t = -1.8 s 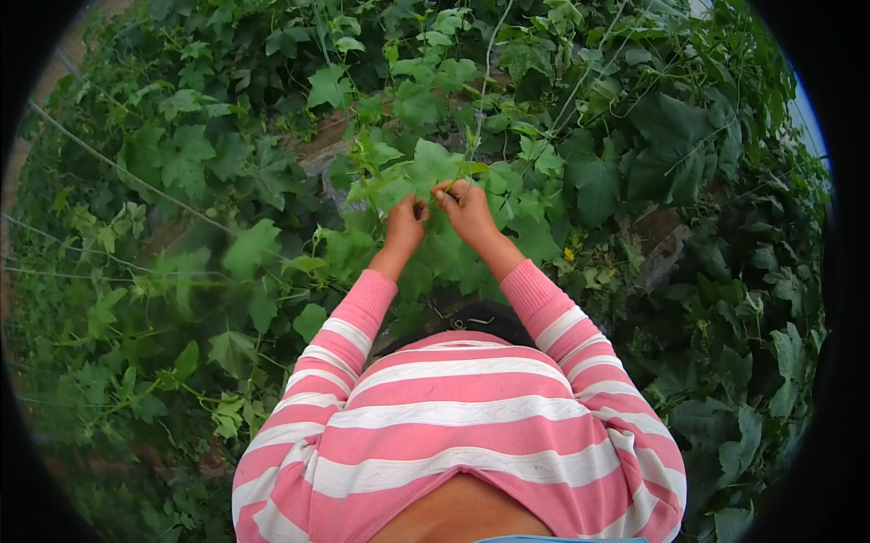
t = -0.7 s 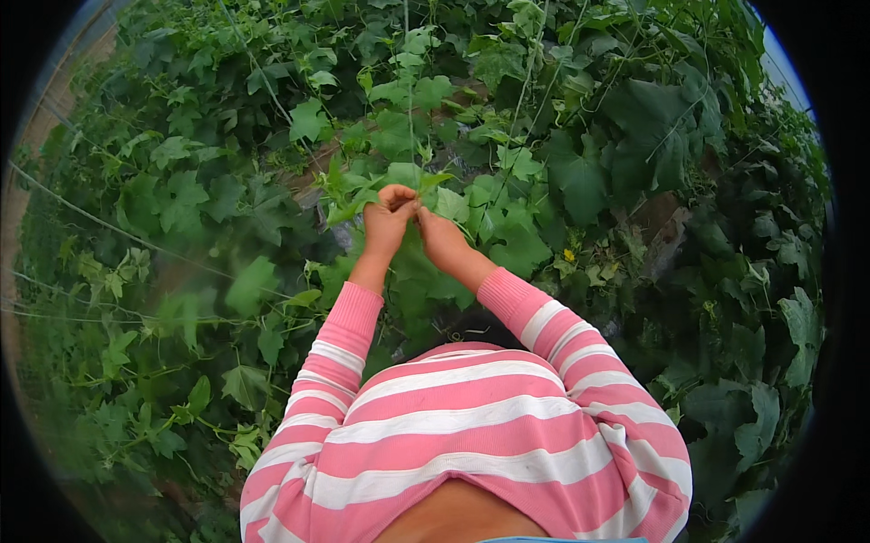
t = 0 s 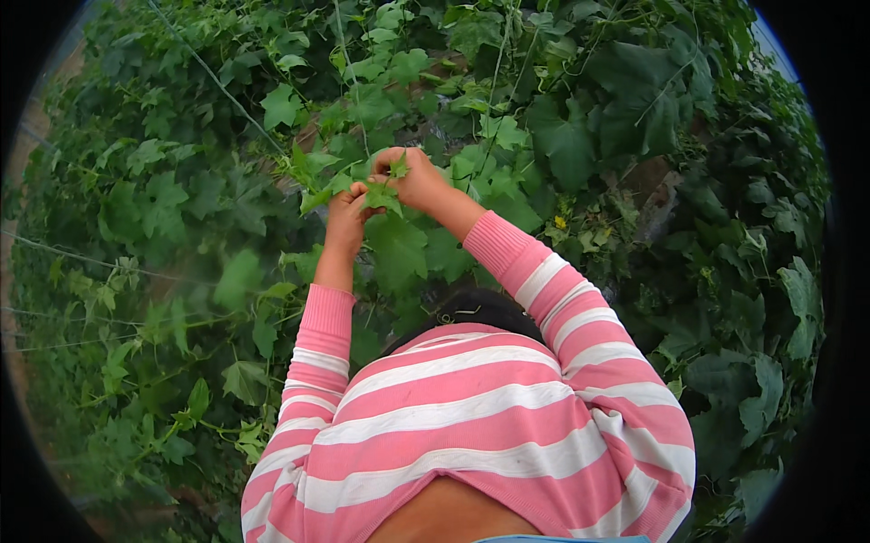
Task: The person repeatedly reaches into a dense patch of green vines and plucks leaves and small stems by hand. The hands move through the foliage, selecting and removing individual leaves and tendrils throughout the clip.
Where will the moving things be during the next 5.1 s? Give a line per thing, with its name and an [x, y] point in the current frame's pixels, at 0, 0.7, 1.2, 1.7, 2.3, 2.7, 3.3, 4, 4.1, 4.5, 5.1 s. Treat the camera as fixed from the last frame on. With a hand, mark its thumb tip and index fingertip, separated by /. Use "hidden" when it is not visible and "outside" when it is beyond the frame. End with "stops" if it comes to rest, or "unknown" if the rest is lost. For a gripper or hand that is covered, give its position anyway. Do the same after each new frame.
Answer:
leafy vine shoot: [378, 187] [365, 177] [353, 183] [368, 186] [367, 197] [389, 161] stops
vine shoot with tendrils: [483, 174] [483, 174] [483, 174] [483, 174] [483, 174] [450, 192] [460, 220] [465, 215] [464, 215] [437, 222] [449, 209]
frayed support string: hidden hidden hidden hidden hidden [481, 93] [481, 93] [441, 122] [444, 122] [488, 136] [499, 136]
left hand: [369, 192]/[375, 189] [357, 188]/[359, 184] [365, 196]/[366, 186] [366, 205]/[367, 195] [362, 219]/[362, 201] [408, 226]/[406, 214] [450, 224]/[453, 224] [457, 235]/[459, 227] [454, 236]/[456, 226] [424, 238]/[430, 228] [414, 217]/[430, 218]
right hand: [380, 178]/[382, 172] [370, 182]/[369, 175] [371, 183]/[371, 173] [369, 206]/[379, 192] [385, 214]/[381, 199] [462, 209]/[465, 203] [482, 239]/[478, 241] [462, 261]/[458, 261] [461, 262]/[456, 261] [450, 260]/[448, 257] [464, 249]/[462, 252]

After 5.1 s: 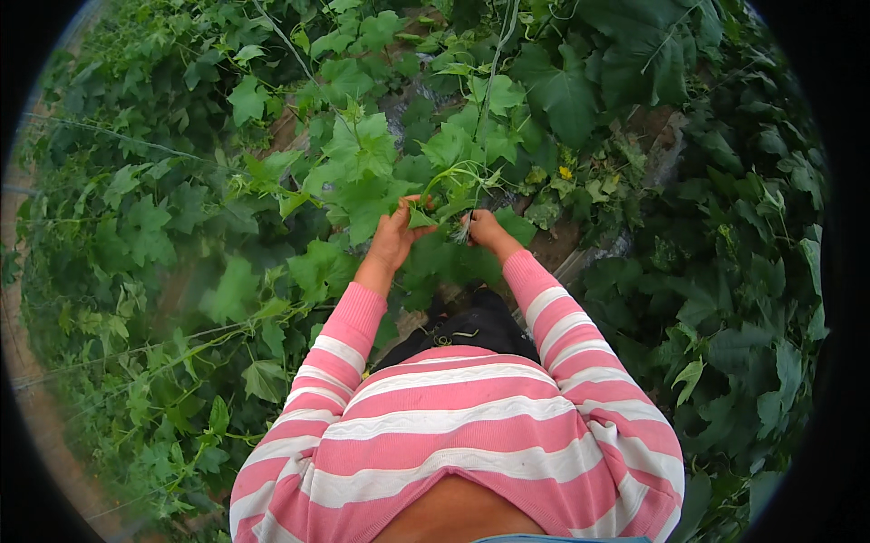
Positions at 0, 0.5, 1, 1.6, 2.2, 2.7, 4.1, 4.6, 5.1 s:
vine shoot with tendrils: [438, 190] [459, 180] [457, 170] [456, 165] [481, 200] [509, 182] [452, 194] [430, 193] [441, 191]
frayed support string: [487, 95] [505, 34] [505, 34] [505, 34] [505, 34] [432, 53] [478, 52] [460, 42] [456, 54]
left hand: [402, 199]/[421, 196] [437, 190]/[439, 192] [441, 207]/[435, 201] [436, 195]/[427, 196] [477, 146]/[494, 146] [462, 173]/[462, 174] [451, 187]/[447, 174] [440, 182]/[443, 176] [457, 179]/[457, 173]
right hand: [465, 219]/[463, 222] [466, 219]/[468, 212] [451, 184]/[449, 183] [447, 176]/[447, 175] [471, 220]/[466, 213] [489, 193]/[489, 189] [454, 181]/[440, 164] [443, 230]/[437, 200] [431, 224]/[427, 192]

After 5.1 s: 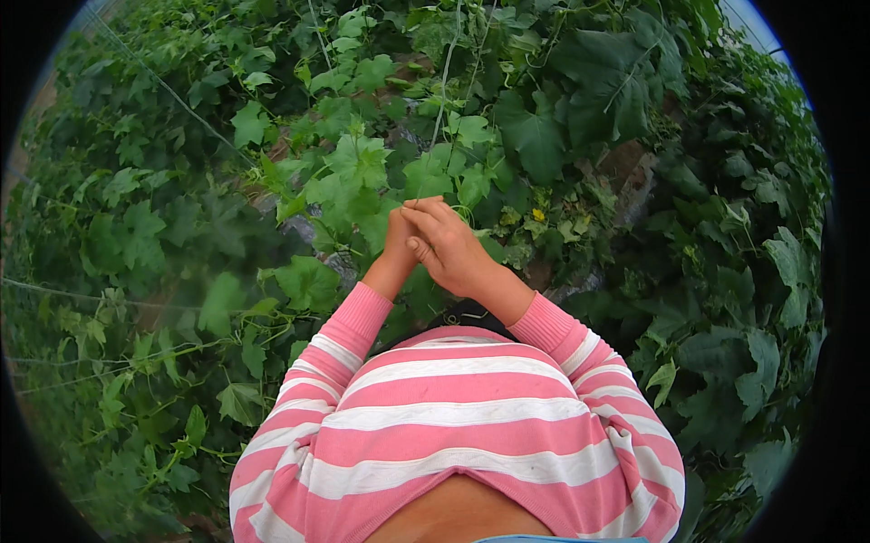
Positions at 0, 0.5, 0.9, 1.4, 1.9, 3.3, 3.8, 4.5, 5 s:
vine shoot with tendrils: [424, 214] [431, 214] [423, 227] [425, 236] [426, 238] [522, 103] stops
young leafy vine shoot: hidden hidden hidden [459, 137] [459, 137] [455, 128] [464, 146] [472, 162] [467, 165]
left hand: [437, 207]/[438, 202] [428, 221]/[434, 211] [416, 219]/[428, 205] [413, 226]/[429, 211] [412, 231]/[426, 214] [505, 195]/[498, 182] [442, 193]/[437, 185] [463, 223]/[447, 218] [460, 232]/[445, 230]
right hand: [416, 238]/[412, 211] [456, 202]/[442, 195] [431, 218]/[439, 220] [432, 230]/[434, 223] [432, 226]/[434, 220] [457, 155]/[454, 151] [473, 170]/[469, 168] [483, 181]/[480, 178] [481, 184]/[479, 181]

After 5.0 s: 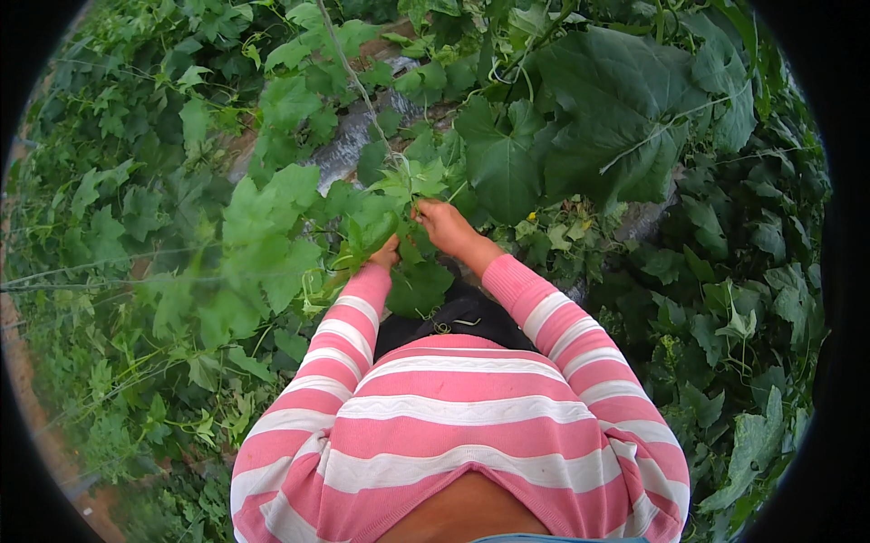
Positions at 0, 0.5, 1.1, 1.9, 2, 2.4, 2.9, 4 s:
young leafy vine shoot: [411, 187] [418, 168] [404, 162] [360, 170] [369, 184] [372, 169] [398, 180] [370, 168]
thin vine shoot: hidden hidden hidden hidden hidden [461, 168] [489, 176] [452, 198]
left hand: [410, 244]/[398, 236] [366, 235]/[358, 242] [413, 175]/[414, 175] [386, 183]/[384, 177] [381, 185]/[377, 177] [395, 196]/[365, 174] [417, 233]/[373, 206] [417, 216]/[414, 211]
right hand: [421, 216]/[419, 212] [421, 201]/[423, 197] [423, 180]/[423, 170] [395, 196]/[368, 171] [386, 196]/[361, 174] [484, 140]/[482, 135] [515, 180]/[524, 161] [465, 183]/[465, 183]

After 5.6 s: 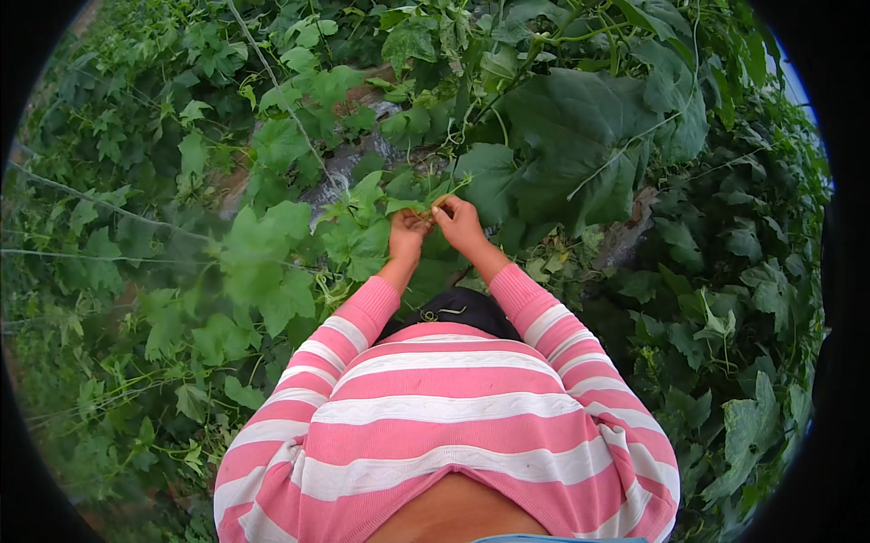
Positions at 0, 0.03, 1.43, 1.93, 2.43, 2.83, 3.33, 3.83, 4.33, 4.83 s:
thin vine shoot: [430, 206] [430, 206] [424, 181] [418, 202] [426, 192] [422, 196] [422, 192] hidden hidden hidden
large vine with dark leaves: [578, 133] [578, 133] [578, 133] [578, 133] [578, 133] [578, 133] [562, 97] [611, 41] [607, 28] [614, 21]
frayed support string: hidden hidden [495, 113] [492, 112] [489, 86] [500, 96] [476, 87] hidden hidden hidden
left hand: [426, 218]/[418, 211] [426, 219]/[417, 211] [428, 199]/[427, 190] [428, 209]/[430, 200] [435, 214]/[436, 202] [435, 209]/[437, 195] [425, 210]/[424, 199] [560, 42]/[553, 25] [578, 27]/[572, 20] [586, 25]/[589, 25]
right hand: [434, 212]/[432, 209] [434, 213]/[430, 209] [451, 193]/[450, 193] [431, 200]/[427, 189] [436, 180]/[438, 174] [446, 184]/[449, 184] [545, 105]/[561, 77] [614, 75]/[613, 53] [601, 15]/[588, 24] [689, 42]/[684, 47]

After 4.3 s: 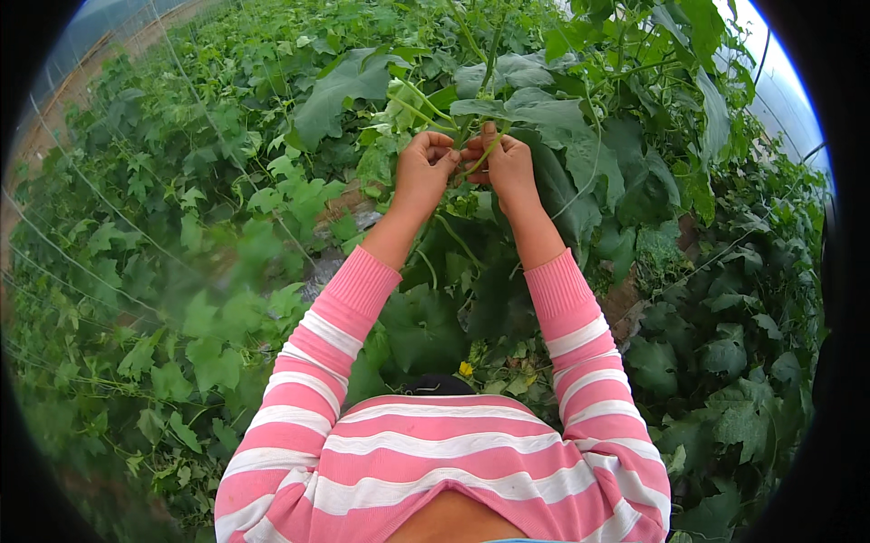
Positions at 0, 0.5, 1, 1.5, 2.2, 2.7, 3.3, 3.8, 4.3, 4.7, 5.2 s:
large vine with dark leaves: [462, 149] [458, 140] [471, 146] [465, 159] [462, 173] [453, 177] [481, 164] [429, 212] [426, 232] [406, 244] [404, 237]
frayed pale twine: hidden [529, 228] [610, 154] [665, 98] hidden hidden hidden hidden hidden hidden hidden
left hand: [456, 151]/[451, 144] [455, 148]/[464, 146] [478, 154]/[479, 151] [468, 151]/[450, 176] [479, 175]/[478, 170] [466, 194]/[438, 154] [379, 299]/[352, 285] [346, 324]/[320, 306] [360, 316]/[336, 296] [421, 307]/[410, 294] [406, 254]/[415, 259]
right hand: [478, 131]/[470, 144] [549, 134]/[541, 145] [539, 113]/[542, 115] [649, 37]/[649, 36] [450, 153]/[453, 145] [467, 148]/[463, 153] [500, 103]/[500, 108] [422, 185]/[435, 188] [423, 234]/[437, 238] [401, 242]/[410, 252] [390, 221]/[395, 232]

